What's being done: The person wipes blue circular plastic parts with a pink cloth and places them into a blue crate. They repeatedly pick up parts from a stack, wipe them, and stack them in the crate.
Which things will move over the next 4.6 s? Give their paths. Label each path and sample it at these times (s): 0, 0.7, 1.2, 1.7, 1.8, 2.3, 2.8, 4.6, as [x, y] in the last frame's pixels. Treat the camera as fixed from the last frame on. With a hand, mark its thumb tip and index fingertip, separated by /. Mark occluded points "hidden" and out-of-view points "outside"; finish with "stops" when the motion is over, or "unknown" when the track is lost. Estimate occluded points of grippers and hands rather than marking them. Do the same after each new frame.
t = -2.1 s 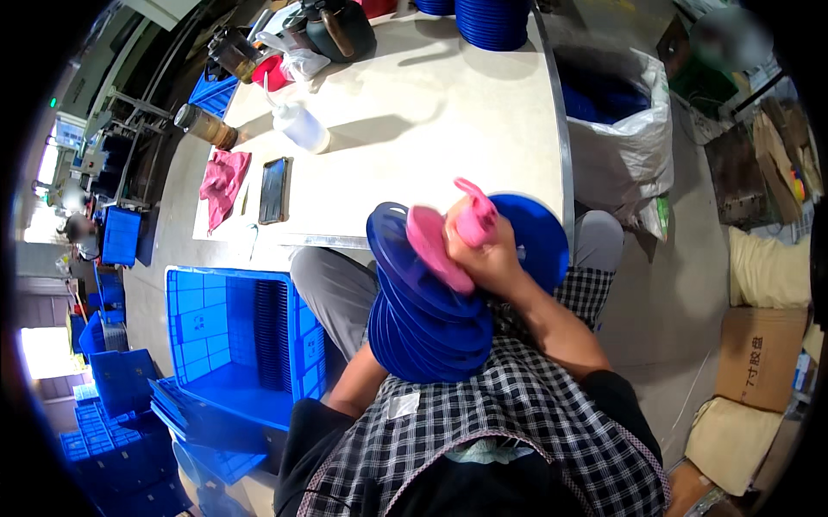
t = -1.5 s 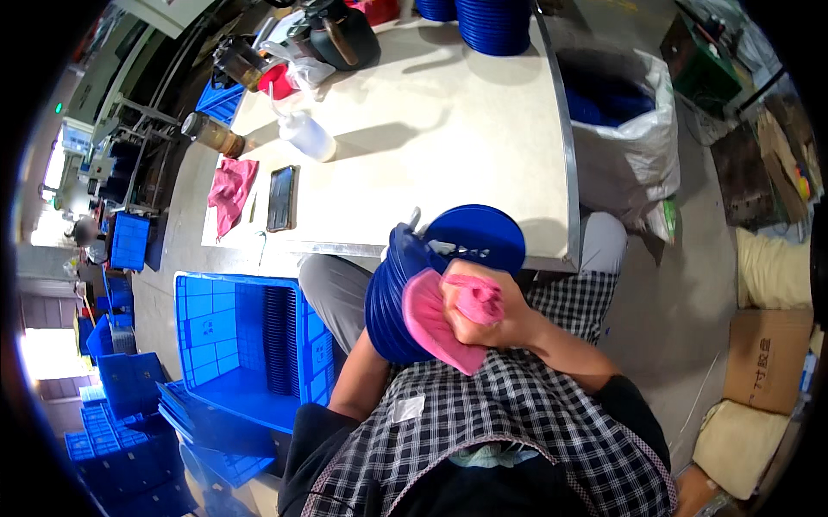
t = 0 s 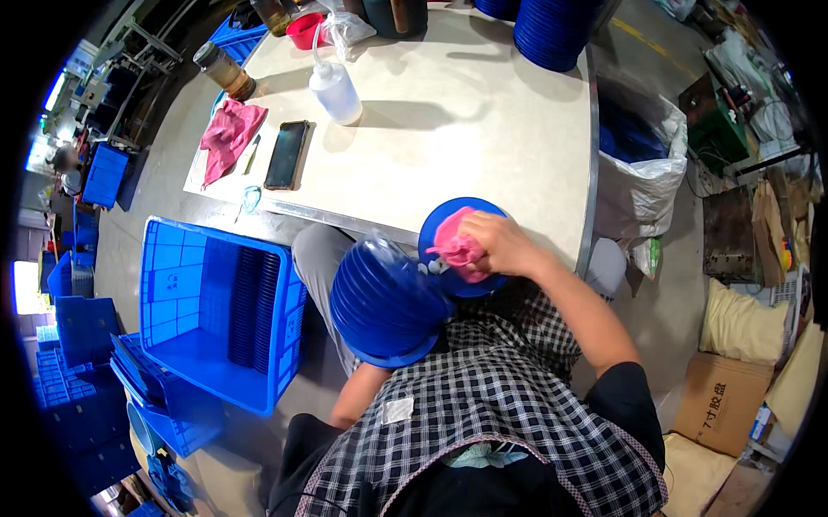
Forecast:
pink cloth wiping pad: [457, 244] [557, 198] [473, 256] [398, 176] [373, 244] [493, 280] [428, 248] [481, 205]
stack of blue plastic discs: [387, 302] [367, 307] [430, 267] [450, 258] [459, 239] [464, 262] [465, 236] [215, 295]
left hand: [427, 307]/[425, 287] [417, 292]/[415, 273] [424, 303]/[437, 294] [442, 294]/[453, 285] [438, 290]/[447, 280] [441, 279]/[444, 264] [430, 258]/[419, 237] [204, 320]/[204, 315]
right hand: [466, 258]/[464, 238] [557, 202]/[565, 190] [475, 255]/[478, 237] [409, 194]/[409, 179] [393, 251]/[381, 239] [495, 293]/[500, 274] [425, 261]/[435, 232] [478, 195]/[481, 192]

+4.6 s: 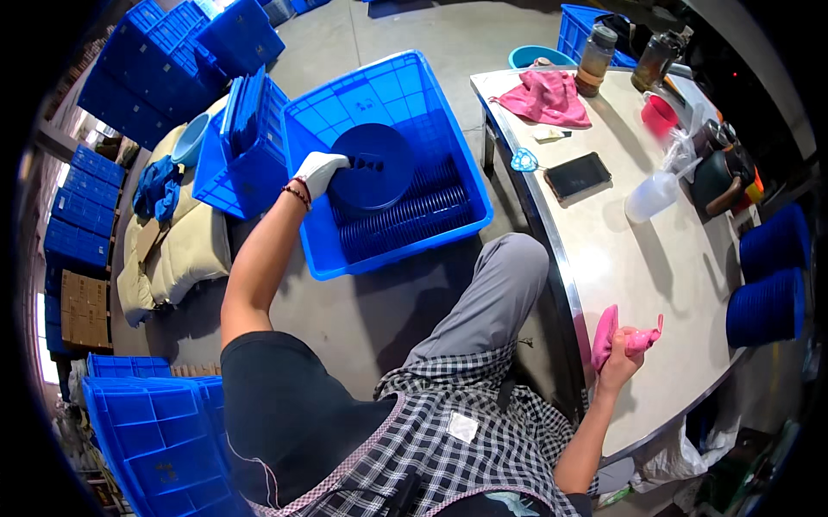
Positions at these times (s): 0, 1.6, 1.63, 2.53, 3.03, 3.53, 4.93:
pink cloth wiping pad: [613, 339] [614, 349] [614, 349] [616, 349] [615, 348] [616, 354] [618, 355]
stack of blue plastic discs: [371, 169] [434, 143] [434, 144] [430, 153] [429, 146] [439, 147] [436, 155]
left hand: [341, 174]/[345, 171] [429, 111]/[422, 128] [429, 112]/[422, 128] [424, 131]/[412, 146] [413, 119]/[407, 123] [435, 118]/[432, 120] [436, 128]/[434, 129]
right hand: [619, 331]/[621, 331] [619, 345]/[622, 347] [620, 345]/[622, 347] [619, 345]/[621, 347] [619, 345]/[621, 347] [621, 349]/[623, 352] [622, 349]/[623, 354]

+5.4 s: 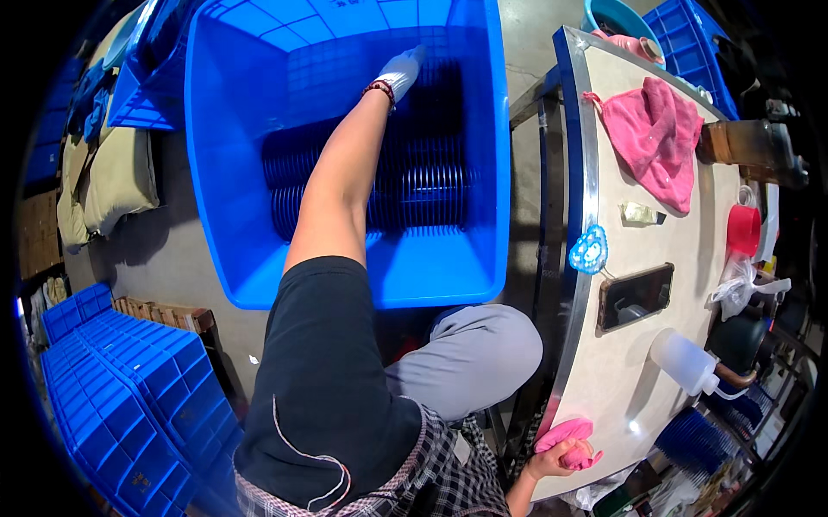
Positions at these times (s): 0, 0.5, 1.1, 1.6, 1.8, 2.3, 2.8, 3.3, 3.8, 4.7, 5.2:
stack of blue plastic discs: [437, 93] [438, 93] [434, 91] [434, 90] [436, 91] [432, 90] [429, 83] [430, 77] [432, 78] [438, 81] [434, 87]
left hand: [423, 48]/[415, 49] [427, 85]/[401, 92] [431, 75]/[420, 76] [443, 73]/[423, 76] [447, 75]/[433, 75] [432, 94]/[434, 83] [418, 51]/[415, 56] [419, 47]/[419, 52] [417, 63]/[429, 45] [436, 52]/[435, 53] [430, 61]/[409, 65]

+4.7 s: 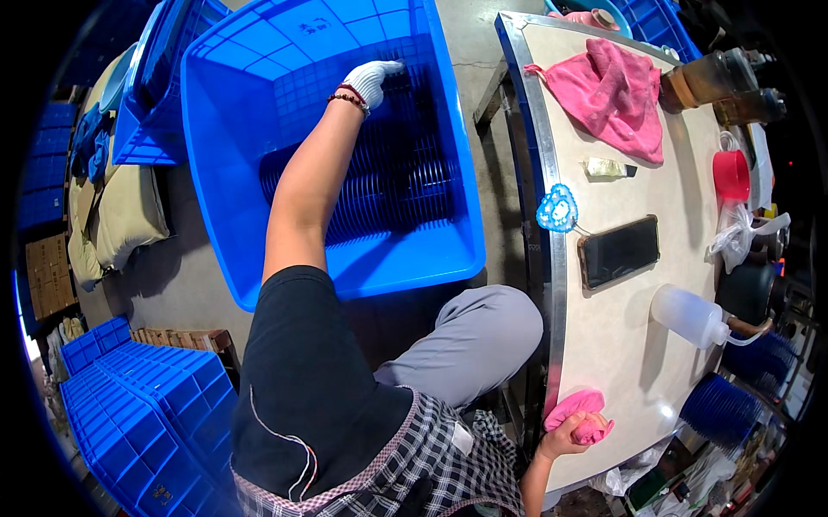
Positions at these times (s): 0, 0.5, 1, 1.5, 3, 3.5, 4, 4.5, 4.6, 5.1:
pink cloth wiping pad: [578, 415] [579, 415] [578, 418] [581, 419] [582, 419] [582, 421] [573, 387] [587, 418] [582, 429] [604, 442]
translucent squeeze bottle: [688, 315] [688, 315] [688, 315] [688, 315] [688, 315] [688, 315] [688, 315] [688, 315] [679, 266] [578, 435]
left hand: [400, 63]/[401, 64] [398, 72]/[381, 79] [404, 52]/[395, 49] [410, 63]/[403, 60] [390, 57]/[388, 66] [373, 59]/[371, 70] [377, 258]/[389, 241] [644, 315]/[651, 225] [671, 277]/[675, 203] [560, 424]/[585, 400]
right hand: [583, 414]/[585, 416] [583, 413]/[585, 416] [584, 415]/[586, 418] [590, 415]/[590, 418] [589, 416]/[590, 421] [589, 414]/[590, 419] [572, 386]/[586, 384] [598, 426]/[601, 411] [594, 437]/[598, 423] [613, 451]/[621, 436]

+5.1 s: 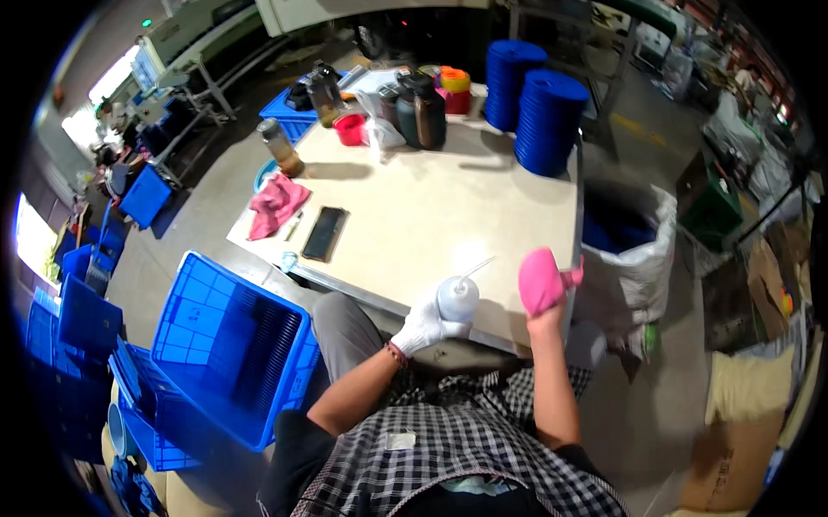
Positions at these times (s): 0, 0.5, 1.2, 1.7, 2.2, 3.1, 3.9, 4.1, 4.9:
pink cloth wiping pad: [543, 280] [538, 280] [537, 274] [551, 266] [548, 280] [545, 280] [554, 276] [551, 284] [406, 317]
translucent squeeze bottle: [457, 299] [464, 334] [461, 335] [378, 190] [381, 183] stops
stack of blue plastic discs: [555, 94] [555, 94] [555, 94] [555, 94] [555, 94] [547, 92] [477, 205] [466, 272] [481, 289]
left hand: [463, 315]/[455, 286] [470, 354]/[451, 327] [467, 357]/[448, 329] [391, 206]/[371, 186] [476, 190]/[470, 180] [502, 97]/[510, 91] [434, 206]/[444, 207] [442, 294]/[445, 285] [463, 318]/[458, 305]
right hand: [556, 272]/[549, 261] [562, 269]/[543, 254] [559, 263]/[541, 249] [561, 258]/[554, 255] [560, 276]/[557, 273] [553, 275]/[554, 274] [566, 271]/[560, 266] [557, 280]/[559, 276] [425, 302]/[427, 288]

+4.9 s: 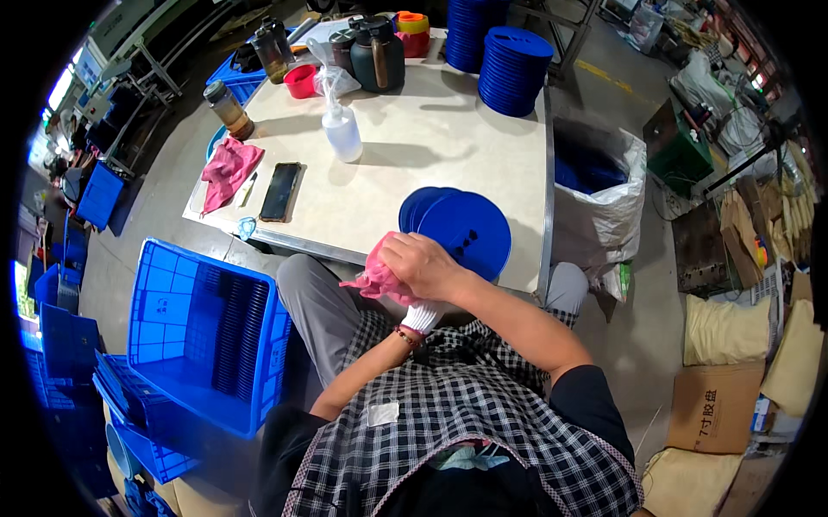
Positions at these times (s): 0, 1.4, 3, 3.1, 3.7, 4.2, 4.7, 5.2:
pink cloth wiping pad: [382, 271] [448, 206] [392, 249] [409, 229] [418, 253] [490, 198] [477, 235] [526, 207]
stack of blue plastic discs: [458, 235] [459, 240] [490, 226] [490, 226] [490, 226] [461, 234] [451, 230] [457, 221]
left hand: [441, 268]/[434, 254] [462, 261]/[468, 250] [434, 248]/[443, 239] [432, 247]/[441, 239] [423, 258]/[436, 248] [423, 272]/[441, 263] [429, 259]/[442, 258] [435, 252]/[438, 247]
right hand: [401, 253]/[402, 238] [453, 208]/[463, 199] [402, 256]/[410, 235] [405, 233]/[413, 214] [424, 257]/[435, 239] [486, 190]/[499, 189] [478, 231]/[490, 225] [525, 204]/[529, 202]

